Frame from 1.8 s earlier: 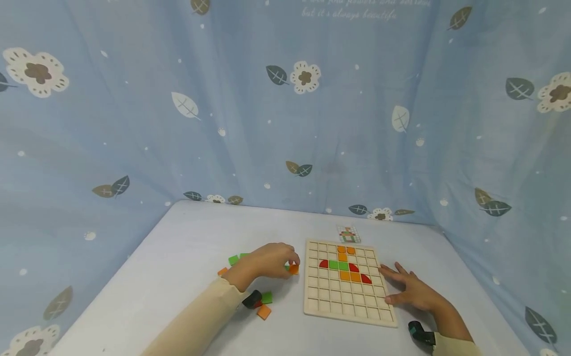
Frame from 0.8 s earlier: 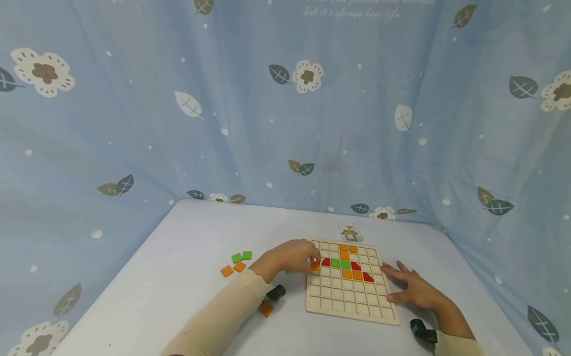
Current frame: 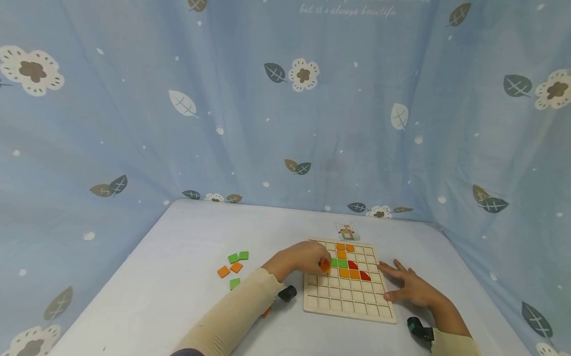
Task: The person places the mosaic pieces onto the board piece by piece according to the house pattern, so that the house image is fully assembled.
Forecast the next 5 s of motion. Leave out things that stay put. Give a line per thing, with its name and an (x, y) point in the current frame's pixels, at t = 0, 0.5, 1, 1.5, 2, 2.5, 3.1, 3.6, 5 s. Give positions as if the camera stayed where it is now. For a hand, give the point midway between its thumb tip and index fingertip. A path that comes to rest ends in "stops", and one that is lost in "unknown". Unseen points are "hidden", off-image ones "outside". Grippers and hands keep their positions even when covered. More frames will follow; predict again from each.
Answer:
left hand: (325, 273) (330, 273) (331, 273) (331, 274) (333, 274) (333, 275) (331, 273) (310, 267) (247, 269)

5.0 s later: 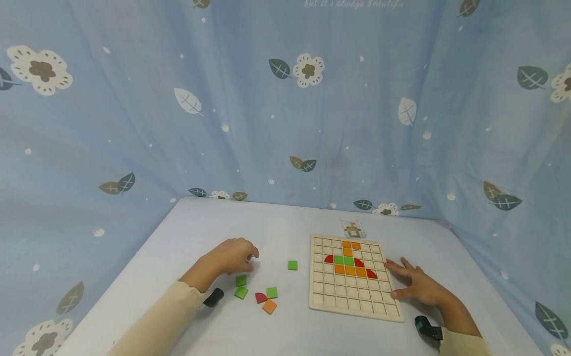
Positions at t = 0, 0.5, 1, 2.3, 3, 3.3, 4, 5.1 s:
orange square tile: hidden (243, 261) (244, 263) (267, 262) (292, 255) (301, 256) (319, 262) (328, 265)
left hand: (252, 266) (242, 271) (241, 271) (264, 266) (290, 260) (299, 261) (319, 268) (328, 270)

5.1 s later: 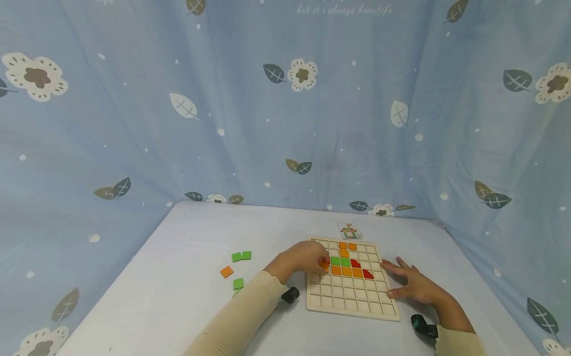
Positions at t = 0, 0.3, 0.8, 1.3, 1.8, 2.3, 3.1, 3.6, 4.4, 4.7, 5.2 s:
red quarter-circle tile: (259, 300) (259, 300) (259, 300) (259, 300) (259, 300) (259, 300) (259, 300) (259, 301) (261, 287) (261, 283) (266, 277)
left hand: (325, 271) (326, 272) (327, 273) (327, 274) (319, 272) (303, 276) (271, 286) (255, 309) (257, 293) (258, 291) (264, 283)

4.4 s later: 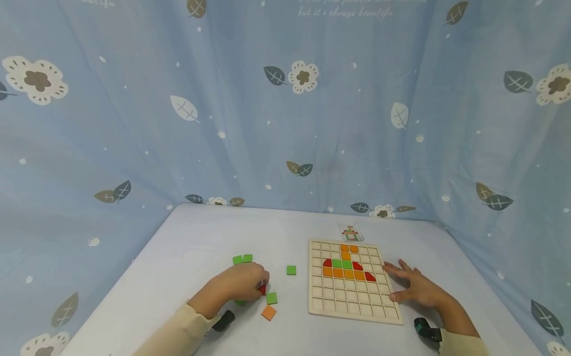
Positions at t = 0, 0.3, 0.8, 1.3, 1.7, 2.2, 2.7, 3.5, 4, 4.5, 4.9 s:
red quarter-circle tile: (262, 290) (262, 286) (267, 279) (278, 273) (290, 269) (302, 267) (311, 266) (318, 266) stops
left hand: (258, 296) (259, 295) (265, 286) (278, 279) (289, 276) (301, 273) (311, 273) (319, 273) stops

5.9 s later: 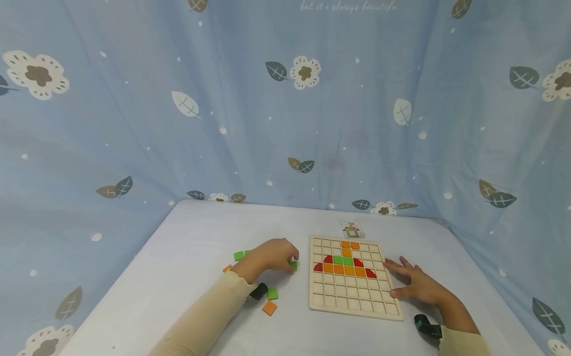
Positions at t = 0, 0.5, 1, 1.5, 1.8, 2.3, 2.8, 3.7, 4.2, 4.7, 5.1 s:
green square tile: (293, 266) (292, 266) (293, 263) (301, 263) (308, 263) (321, 264) (335, 268) (356, 279) (362, 282) stops
left hand: (294, 271) (291, 272) (292, 268) (300, 268) (306, 269) (321, 271) (336, 275) (357, 287) (365, 290) stops

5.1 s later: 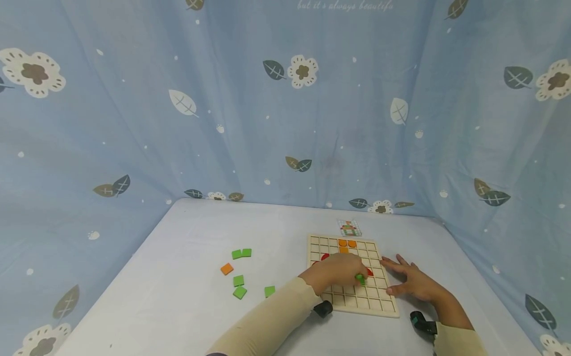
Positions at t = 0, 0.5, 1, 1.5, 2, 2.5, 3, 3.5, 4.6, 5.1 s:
green square tile: (269, 291) (269, 291) (269, 291) (269, 291) (269, 291) (269, 291) (269, 290) (269, 289) (291, 279) (315, 275)
left hand: (363, 289) (363, 288) (348, 280) (328, 279) (308, 283) (289, 286) (274, 294) (268, 297) (291, 286) (315, 281)

